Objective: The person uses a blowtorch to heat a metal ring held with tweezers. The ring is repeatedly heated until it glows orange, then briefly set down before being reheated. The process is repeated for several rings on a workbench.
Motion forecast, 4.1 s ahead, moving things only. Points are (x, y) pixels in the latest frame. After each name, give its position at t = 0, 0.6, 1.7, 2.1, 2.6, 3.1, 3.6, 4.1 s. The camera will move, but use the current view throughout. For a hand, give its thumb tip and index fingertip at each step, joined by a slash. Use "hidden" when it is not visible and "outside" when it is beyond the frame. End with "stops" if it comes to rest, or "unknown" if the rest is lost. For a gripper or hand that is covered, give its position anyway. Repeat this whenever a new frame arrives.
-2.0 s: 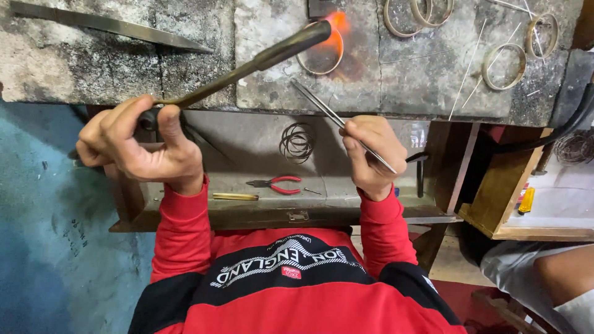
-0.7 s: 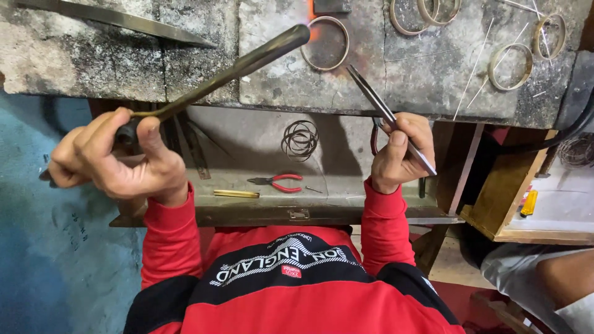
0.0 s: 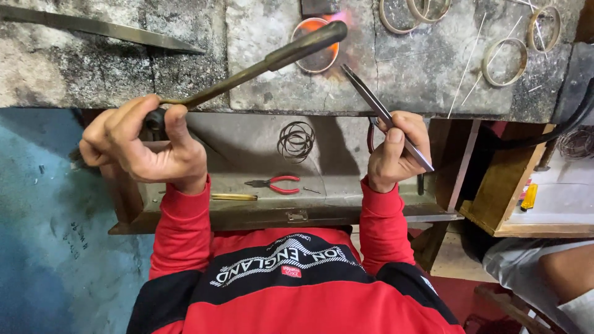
brass blowtorch: (237, 80) (201, 101) (233, 82) (209, 86) (196, 115) (213, 133) (232, 131) (246, 116)
left hand: (177, 111)/(157, 102) (134, 145)/(113, 137) (168, 118)/(149, 107) (143, 128)/(122, 118) (128, 161)/(109, 152) (147, 175)/(129, 164) (168, 164)/(145, 154) (180, 148)/(158, 136)

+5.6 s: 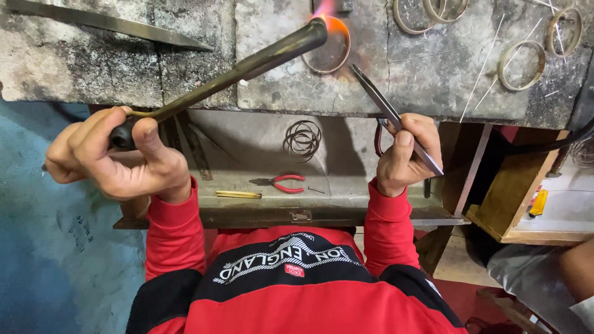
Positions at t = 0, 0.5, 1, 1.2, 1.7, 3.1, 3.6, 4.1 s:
brass blowtorch: (215, 85) (205, 115) (215, 127) (213, 122) (214, 79) (201, 90) (212, 104) (187, 72)
steel tweezers: (396, 120) (397, 120) (396, 120) (396, 120) (397, 121) (404, 119) (386, 131) (341, 114)
left hand: (144, 123)/(122, 115) (131, 154)/(113, 144) (140, 165)/(125, 152) (140, 159)/(124, 150) (148, 119)/(130, 109) (134, 133)/(110, 124) (143, 139)/(123, 131) (118, 119)/(101, 105)
right hand: (406, 133)/(406, 124) (407, 133)/(406, 124) (407, 135)/(405, 126) (407, 134)/(405, 125) (406, 133)/(405, 125) (410, 137)/(415, 124) (386, 139)/(390, 130) (338, 116)/(343, 107)

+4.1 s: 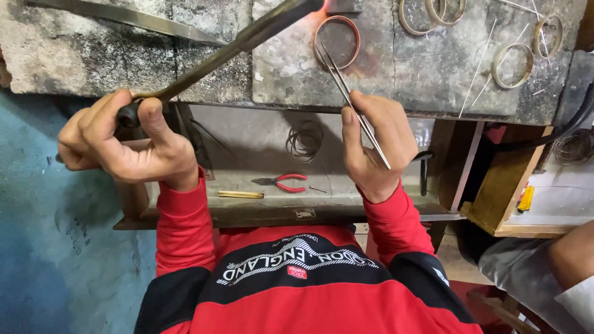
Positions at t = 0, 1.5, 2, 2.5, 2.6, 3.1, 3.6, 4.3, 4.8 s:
brass blowtorch: (212, 63) (221, 65) (238, 50) (263, 52) (270, 55) (274, 95) (243, 95) (279, 74) (259, 92)
steel tweezers: (354, 107) (387, 127) (377, 124) (372, 125) (373, 124) (378, 126) stops
left hand: (148, 105)/(126, 95) (156, 105)/(132, 97) (181, 86)/(155, 80) (205, 85)/(178, 78) (208, 85)/(184, 79) (209, 118)/(183, 109) (178, 121)/(153, 116) (217, 96)/(188, 87) (192, 114)/(166, 108)
right hand: (351, 109)/(355, 100) (389, 133)/(391, 127) (378, 133)/(385, 128) (372, 134)/(376, 129) (374, 134)/(378, 129) (377, 136)/(381, 132) (379, 131)/(381, 130) stops

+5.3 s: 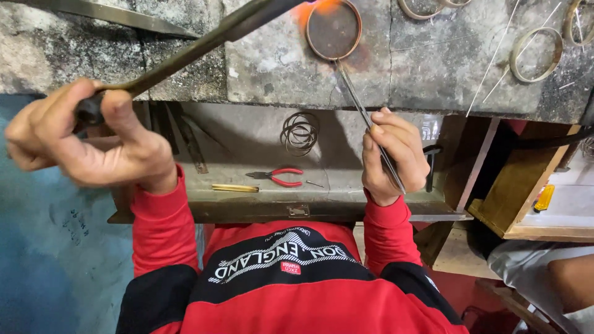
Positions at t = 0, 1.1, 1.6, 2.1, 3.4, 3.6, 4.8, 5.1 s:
brass blowtorch: (190, 54) (219, 105) (194, 91) (192, 57) (184, 89) (184, 58) (76, 78) (98, 80)
steel tweezers: (371, 126) (372, 128) (371, 126) (371, 126) (371, 126) (370, 125) (398, 93) (411, 107)
metal bangle ring: (334, 29) (334, 29) (334, 29) (334, 29) (334, 29) (334, 29) (334, 29) (353, 12)
left hand: (116, 99)/(92, 87) (130, 141)/(104, 125) (97, 130)/(75, 120) (100, 98)/(72, 87) (92, 134)/(68, 123) (100, 103)/(83, 92) (23, 149)/(8, 135) (27, 154)/(23, 137)
right hand: (371, 136)/(374, 131) (371, 135)/(373, 132) (371, 135)/(375, 132) (370, 134)/(374, 132) (371, 133)/(375, 131) (371, 133)/(375, 129) (397, 98)/(406, 87) (408, 112)/(414, 103)

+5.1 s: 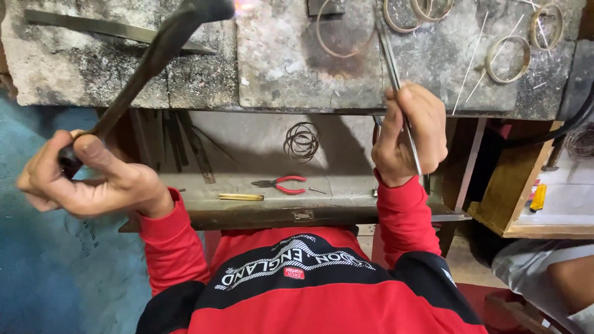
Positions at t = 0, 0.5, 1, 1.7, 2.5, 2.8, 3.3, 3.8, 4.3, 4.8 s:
brass blowtorch: (135, 85) (154, 95) (142, 90) (161, 92) (153, 91) (153, 89) (155, 91) (195, 72) (224, 77) (263, 80)
steel tweezers: (399, 100) (401, 101) (336, 161) (488, 52) (386, 112) (379, 94) (399, 102) (390, 120) (368, 123) (367, 125)
metal bangle ring: (345, 25) (357, 28) (285, 128) (306, 143) hidden hidden hidden hidden hidden hidden
metal bangle ring: (432, 4) (432, 4) (432, 4) (432, 4) (432, 4) (318, 49) (348, 29) (323, 44) stops
left hand: (77, 144)/(69, 135) (89, 150)/(78, 140) (89, 152)/(77, 138) (106, 144)/(94, 133) (95, 141)/(86, 132) (93, 140)/(85, 132) (93, 140)/(84, 133) (139, 116)/(121, 109) (167, 114)/(147, 105) (199, 111)/(180, 102)
right hand: (398, 105)/(402, 96) (399, 126)/(406, 118) (331, 162)/(328, 158) (488, 49)/(500, 32) (385, 115)/(394, 100) (379, 94)/(380, 83) (402, 126)/(403, 118) (386, 120)/(391, 108) (371, 131)/(374, 123) (373, 136)/(375, 129)

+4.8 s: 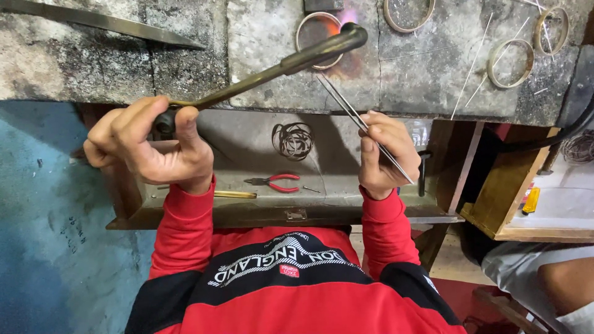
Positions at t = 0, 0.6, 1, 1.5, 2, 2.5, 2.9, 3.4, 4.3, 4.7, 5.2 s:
brass blowtorch: (255, 80) (228, 81) (216, 88) (209, 109) (207, 113) (207, 91) (229, 75) (241, 84) (247, 95) (221, 74) (203, 103)
steel tweezers: (364, 128) (365, 128) (365, 129) (368, 127) (368, 127) (369, 127) (369, 127) (367, 127) (384, 124) stops
left hand: (185, 113)/(165, 101) (160, 120)/(137, 113) (145, 128)/(125, 122) (139, 150)/(120, 143) (141, 149)/(123, 142) (143, 131)/(125, 123) (167, 112)/(147, 104) (174, 116)/(160, 105) (180, 127)/(159, 114) (154, 115)/(129, 105) (134, 144)/(112, 136)
right hand: (370, 140)/(372, 132) (370, 140)/(372, 131) (369, 140)/(373, 131) (374, 138)/(377, 129) (372, 139)/(376, 130) (374, 137)/(376, 129) (373, 138)/(376, 130) (372, 138)/(376, 131) (391, 136)/(395, 129) stops

